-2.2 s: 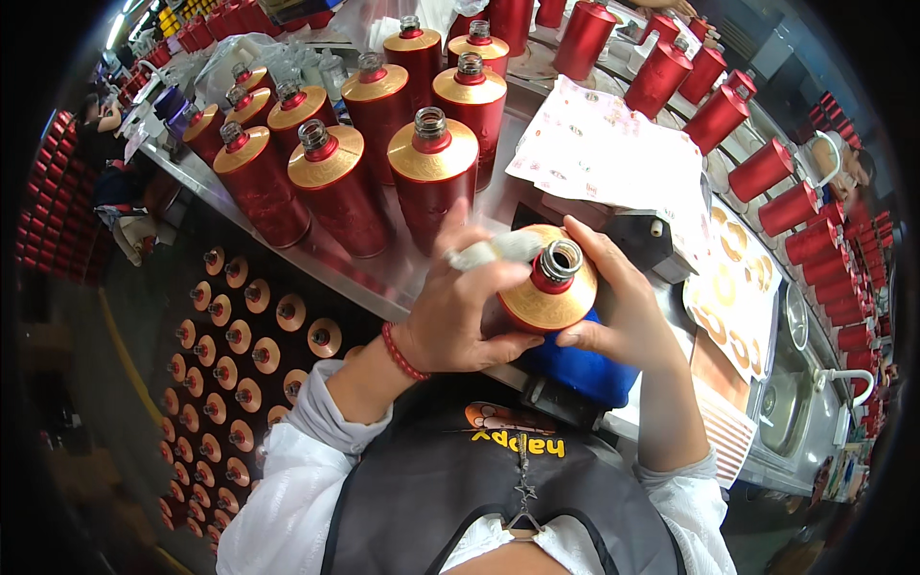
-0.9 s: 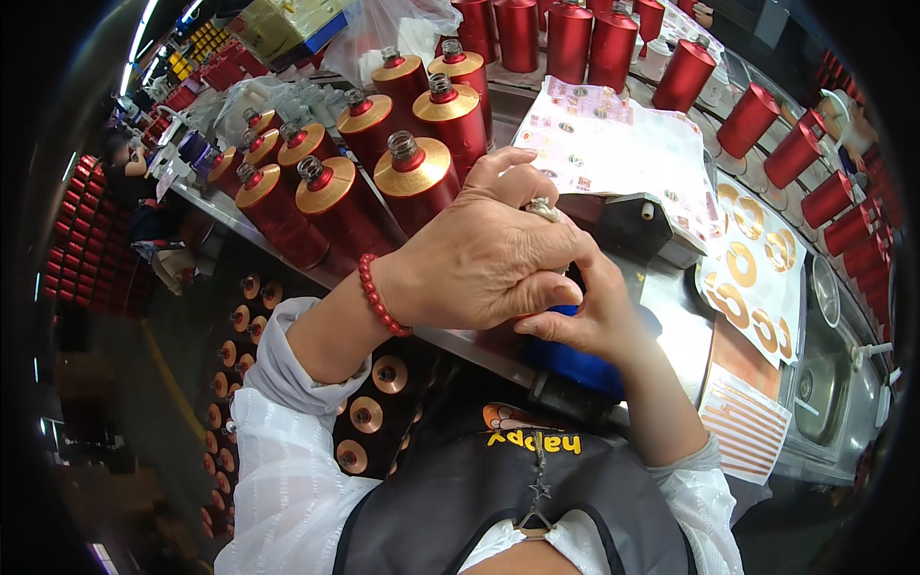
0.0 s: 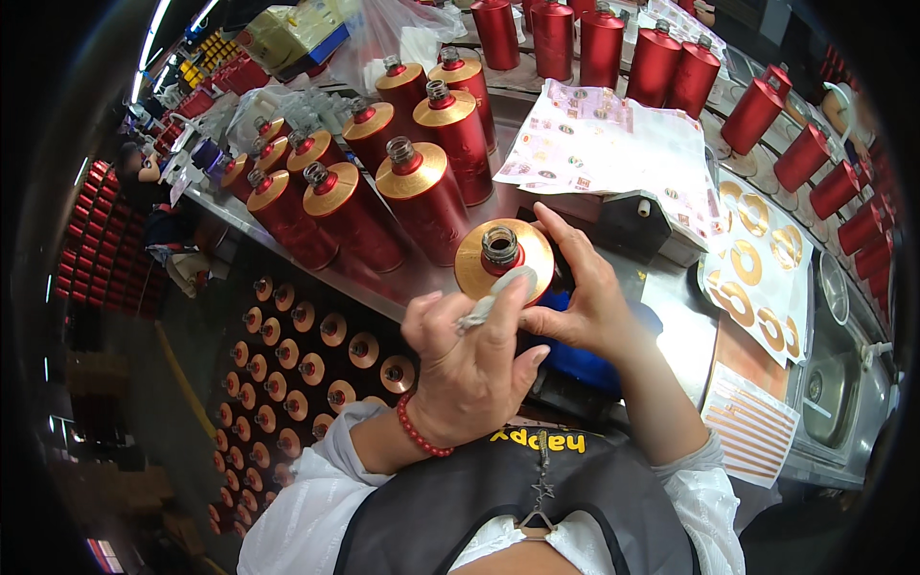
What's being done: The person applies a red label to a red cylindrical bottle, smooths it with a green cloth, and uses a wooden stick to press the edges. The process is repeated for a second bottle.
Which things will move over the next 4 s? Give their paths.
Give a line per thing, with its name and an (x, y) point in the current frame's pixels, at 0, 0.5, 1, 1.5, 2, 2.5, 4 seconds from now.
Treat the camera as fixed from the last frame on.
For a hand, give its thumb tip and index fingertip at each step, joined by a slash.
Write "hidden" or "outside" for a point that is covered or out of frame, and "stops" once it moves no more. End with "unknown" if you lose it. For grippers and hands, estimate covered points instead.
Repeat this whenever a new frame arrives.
red cylindrical bottle: (505, 273) (506, 274) (510, 283) (505, 284) (597, 317) (612, 299) (606, 289)
left hand: (536, 347)/(515, 283) (474, 240)/(483, 195) (513, 235)/(527, 200) (474, 334)/(441, 267) (631, 250)/(631, 250) (620, 269)/(590, 222) (575, 355)/(568, 260)
right hand: (507, 326)/(540, 207) (502, 336)/(535, 209) (505, 334)/(537, 212) (510, 326)/(537, 219) (649, 291)/(632, 259) (668, 303)/(668, 261) (592, 368)/(586, 337)

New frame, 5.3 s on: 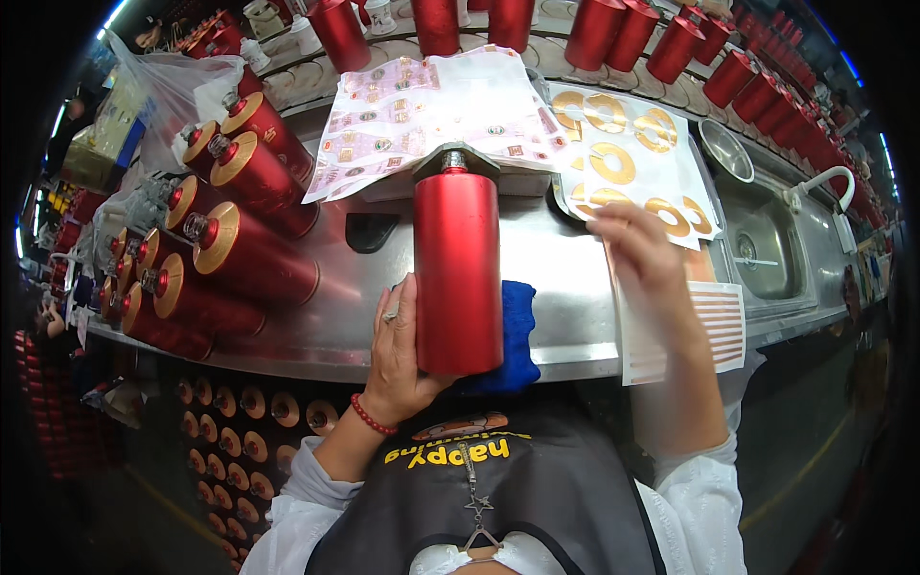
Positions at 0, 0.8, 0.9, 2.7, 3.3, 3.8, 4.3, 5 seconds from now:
red cylindrical bottle: (459, 269) (475, 284) (474, 285) (455, 272) (463, 271) stops
printed 1698 label decal: hidden (531, 114) (536, 109) (466, 293) (471, 276) stops
left hand: (473, 369)/(409, 277) (474, 374)/(424, 286) (474, 375)/(423, 286) (448, 364)/(439, 270) (456, 342)/(432, 345) (454, 326)/(420, 267) (472, 287)/(456, 212) (477, 278)/(461, 200)
right hand: (611, 245)/(590, 224) (523, 91)/(517, 88) (526, 80)/(524, 76) (475, 270)/(507, 241) (471, 181)/(491, 177) (487, 172)/(488, 149) (478, 267)/(475, 201) (494, 255)/(497, 188)

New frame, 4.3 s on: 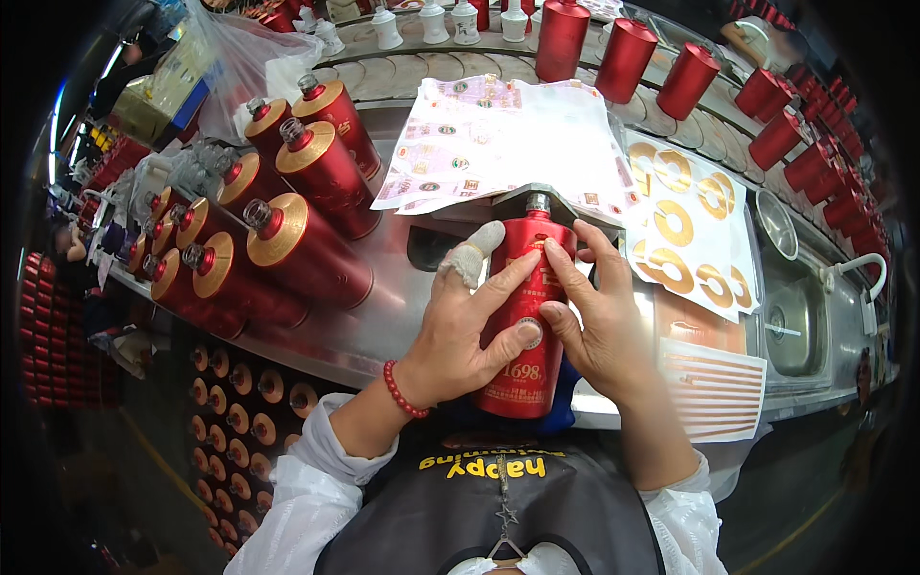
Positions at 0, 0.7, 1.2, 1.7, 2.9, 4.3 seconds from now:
left hand: (536, 332)/(533, 257) (542, 325)/(540, 245) (535, 331)/(535, 244) (538, 344)/(533, 246) (511, 392)/(523, 267) (518, 259)/(504, 217)
right hand: (542, 312)/(552, 249) (560, 304)/(575, 239) (571, 299)/(581, 234) (548, 319)/(550, 255) (536, 386)/(569, 280) (555, 281)/(577, 236)

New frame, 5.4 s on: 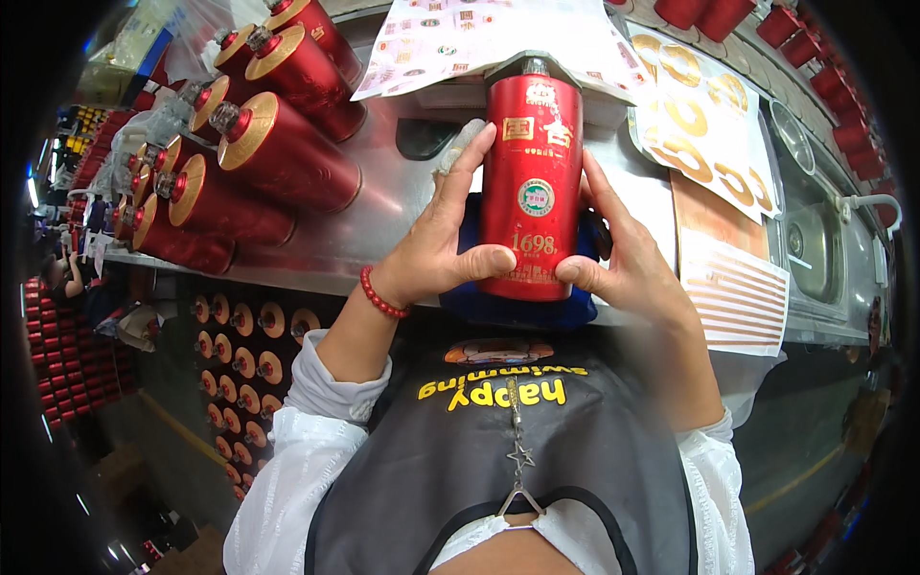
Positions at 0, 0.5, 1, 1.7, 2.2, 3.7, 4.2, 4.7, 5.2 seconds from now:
dark green scraper: (421, 138) hidden hidden hidden (424, 155) (502, 130) (504, 235) (427, 231) (399, 214)
dark green scraper: hidden hidden (550, 43) (583, 68) (511, 86) (582, 138) (578, 236) (672, 267) hidden
left hand: (515, 271)/(485, 133) (539, 217)/(557, 127) (448, 160)/(432, 122) (408, 138)/(409, 112) (402, 134)/(424, 128) (509, 117)/(510, 87) (496, 221)/(496, 174) (414, 221)/(418, 190) (392, 211)/(382, 184)
right hand: (551, 285)/(584, 155) (552, 284)/(587, 159) (545, 78)/(564, 65) (554, 103)/(573, 91) (530, 101)/(541, 97) (570, 118)/(575, 98) (578, 217)/(587, 181) (667, 264)/(659, 231) (717, 255)/(720, 241)

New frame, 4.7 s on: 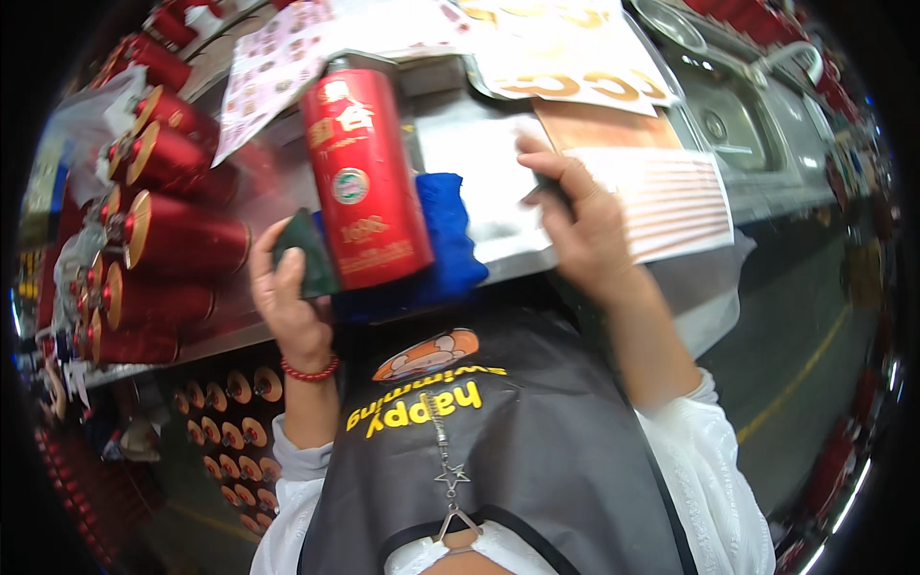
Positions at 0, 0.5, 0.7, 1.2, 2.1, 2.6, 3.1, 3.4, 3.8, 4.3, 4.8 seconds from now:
thin gold strip decal: hidden (614, 165) (607, 147) (432, 289) (399, 269) stops
left hand: (289, 249)/(287, 219) (284, 246)/(269, 225) (285, 251)/(255, 225) (428, 316)/(398, 263) (360, 267)/(355, 282) stops
right hand: (547, 191)/(523, 161) (623, 165)/(623, 150) (618, 149)/(625, 143) (454, 288)/(450, 276) (421, 261)/(448, 250) (421, 261)/(448, 250) (426, 259)/(461, 250) (426, 259)/(456, 248) (425, 257)/(455, 246) (417, 265)/(460, 254) (419, 266)/(459, 253)

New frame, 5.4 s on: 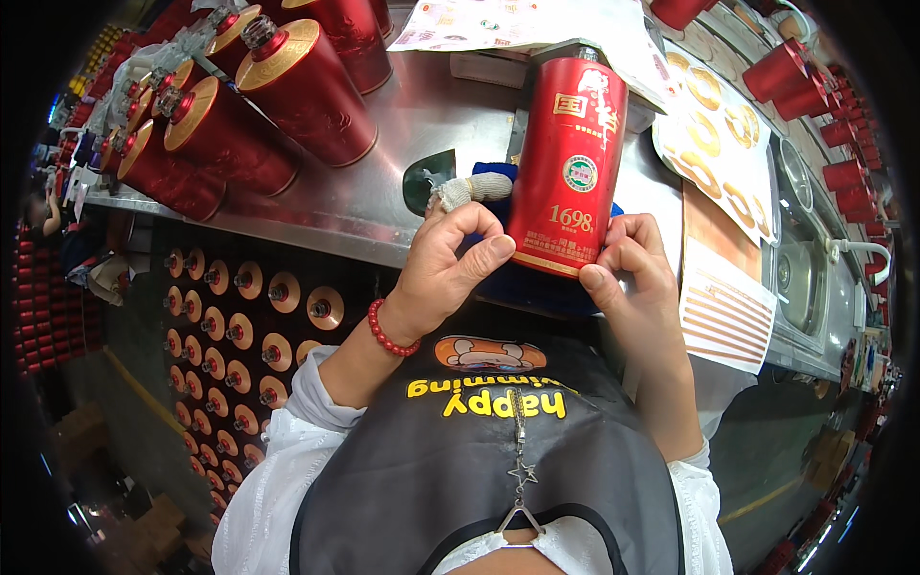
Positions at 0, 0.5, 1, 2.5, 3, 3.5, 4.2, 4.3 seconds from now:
thin gold strip decal: (545, 263) (545, 263) (551, 262) hidden (575, 273) (584, 275) stops
left hand: (512, 245)/(495, 251) (508, 245)/(497, 247) (513, 245)/(503, 243) (554, 288)/(584, 268) (512, 286)/(539, 302) (510, 282)/(526, 298) (532, 283)/(561, 298) (537, 279)/(568, 294)
right hand: (574, 273)/(602, 280) (577, 269)/(603, 273) (584, 272)/(611, 277) (591, 271)/(600, 279) (610, 285)/(623, 287) (626, 290)/(638, 293) (613, 280)/(625, 284) (614, 281)/(626, 285)

